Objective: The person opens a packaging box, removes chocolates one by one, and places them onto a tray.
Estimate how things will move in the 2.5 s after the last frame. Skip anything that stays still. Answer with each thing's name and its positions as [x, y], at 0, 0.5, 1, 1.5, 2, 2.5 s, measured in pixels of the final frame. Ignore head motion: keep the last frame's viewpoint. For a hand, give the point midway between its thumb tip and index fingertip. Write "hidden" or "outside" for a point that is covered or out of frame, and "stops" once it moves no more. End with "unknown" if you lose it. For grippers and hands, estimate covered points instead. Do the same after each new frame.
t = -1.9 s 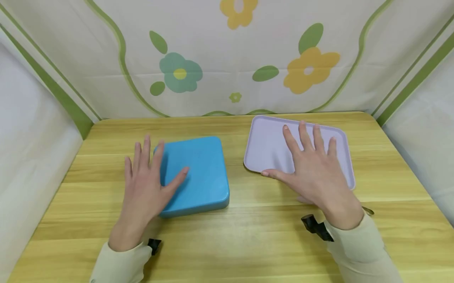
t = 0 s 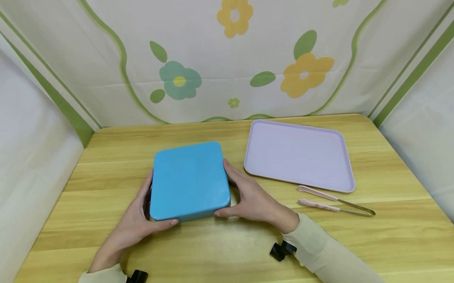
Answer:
blue square tin lid: [189, 180] [189, 180] [189, 180] [188, 180] [187, 179] [181, 169]
left hand: [161, 194] [162, 194] [160, 194] [159, 194] [158, 191] [150, 177]

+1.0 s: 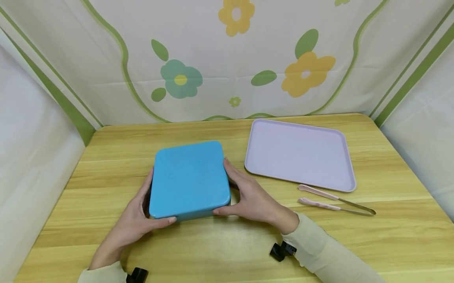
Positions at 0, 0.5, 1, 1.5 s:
blue square tin lid: [189, 178] [189, 178] [188, 177] [182, 168]
left hand: [161, 193] [160, 193] [159, 189] [152, 175]

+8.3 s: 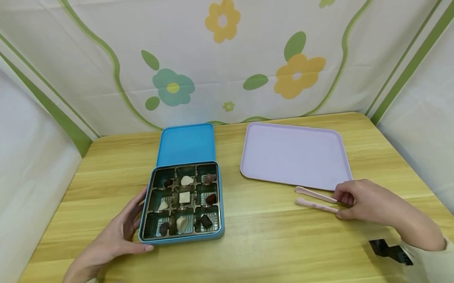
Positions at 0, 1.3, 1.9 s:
pink-tipped metal tongs: [333, 205] [261, 167] [233, 166]
right hand: [338, 213] [263, 172] [234, 170]

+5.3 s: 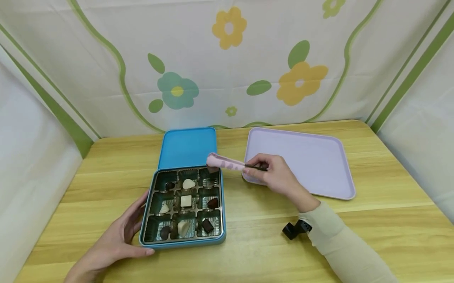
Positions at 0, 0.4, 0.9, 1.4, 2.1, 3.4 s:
pink-tipped metal tongs: [241, 166] [272, 144] [280, 147] [285, 144] [252, 166] [223, 190]
square brown chocolate: [214, 169] [246, 137] [260, 140] stops
right hand: [245, 171] [274, 148] [282, 149] [286, 145] [255, 167] [227, 193]

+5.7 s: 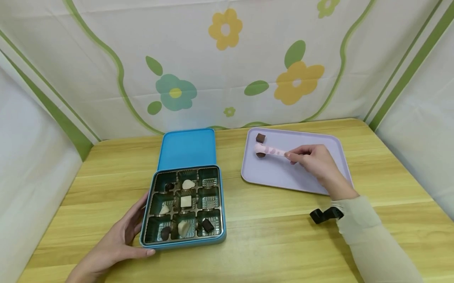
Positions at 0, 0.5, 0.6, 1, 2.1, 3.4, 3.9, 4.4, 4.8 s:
pink-tipped metal tongs: [286, 154] [288, 152] [290, 151] [291, 152] [270, 164] [228, 209] [223, 212] [223, 210] [224, 207]
right hand: [288, 155] [290, 155] [292, 153] [293, 154] [271, 167] [228, 214] [224, 218] [225, 213] [226, 211]

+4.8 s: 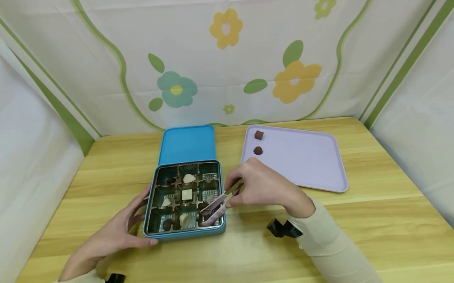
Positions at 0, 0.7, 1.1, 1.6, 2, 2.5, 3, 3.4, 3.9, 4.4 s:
pink-tipped metal tongs: [225, 199] [222, 203] [233, 191] [239, 189] [243, 188] [251, 183] [278, 171] [288, 164] [293, 159] [291, 162]
rectangular dark chocolate: [209, 217] [209, 217] [207, 208] [209, 205] [212, 202] [214, 194] [241, 173] [255, 168] stops
right hand: [226, 203] [224, 205] [235, 193] [241, 191] [247, 189] [255, 184] [282, 169] [291, 163] [297, 158] [295, 161]

